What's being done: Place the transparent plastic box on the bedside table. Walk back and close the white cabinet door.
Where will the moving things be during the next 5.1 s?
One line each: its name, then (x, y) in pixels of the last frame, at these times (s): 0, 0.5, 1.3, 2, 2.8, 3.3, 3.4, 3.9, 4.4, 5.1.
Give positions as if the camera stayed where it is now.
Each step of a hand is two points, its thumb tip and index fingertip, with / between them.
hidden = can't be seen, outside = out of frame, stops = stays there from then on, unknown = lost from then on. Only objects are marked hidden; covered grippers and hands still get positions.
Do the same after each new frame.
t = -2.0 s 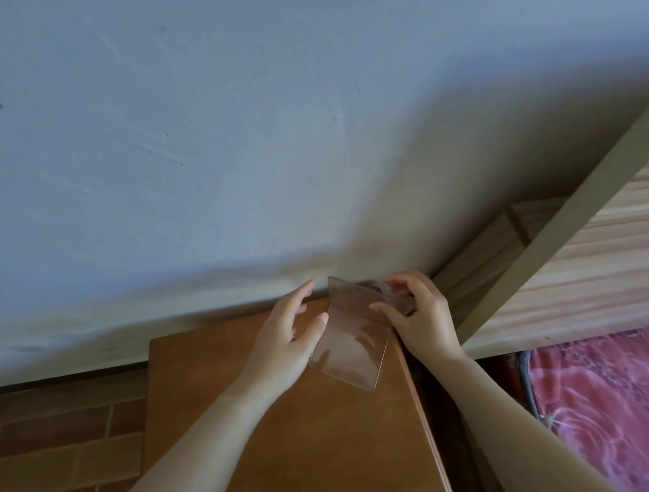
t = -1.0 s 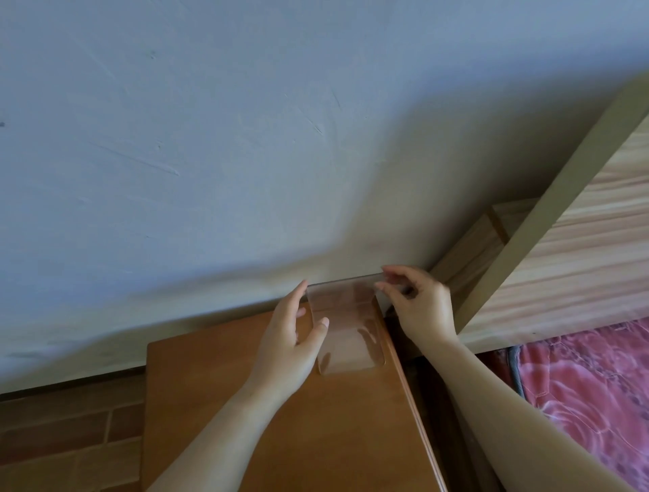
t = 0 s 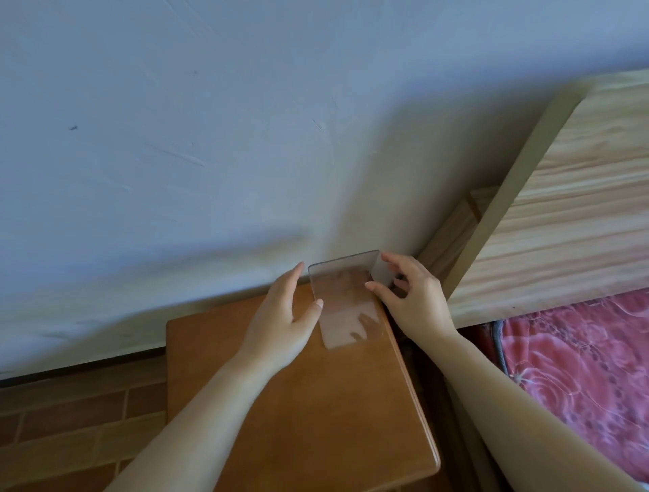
left hand: (321, 297)/(304, 256) (279, 394)/(261, 284) unknown
right hand: (370, 281)/(382, 248) (377, 364)/(396, 283) unknown

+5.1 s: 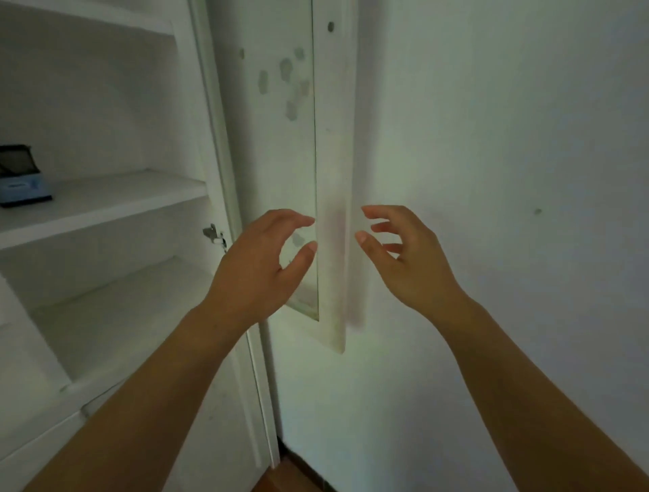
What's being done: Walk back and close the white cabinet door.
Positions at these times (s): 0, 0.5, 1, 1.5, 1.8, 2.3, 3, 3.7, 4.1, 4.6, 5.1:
white cabinet door with glass panel: (282, 152) (282, 152) (281, 136) (252, 129) (228, 134) (143, 99) (90, 103) (89, 108) (94, 108) stops
left hand: (314, 242)/(313, 218) (338, 178)/(314, 133) (325, 167)/(302, 133) (284, 154)/(261, 112) (239, 139)/(204, 93) (131, 148)/(67, 56) outside outside outside outside outside
right hand: (359, 233)/(361, 209) (360, 165)/(362, 144) (345, 181)/(341, 155) (303, 196)/(298, 165) (262, 203)/(261, 151) (141, 228)/(138, 147) (15, 197)/(23, 111) outside outside outside outside

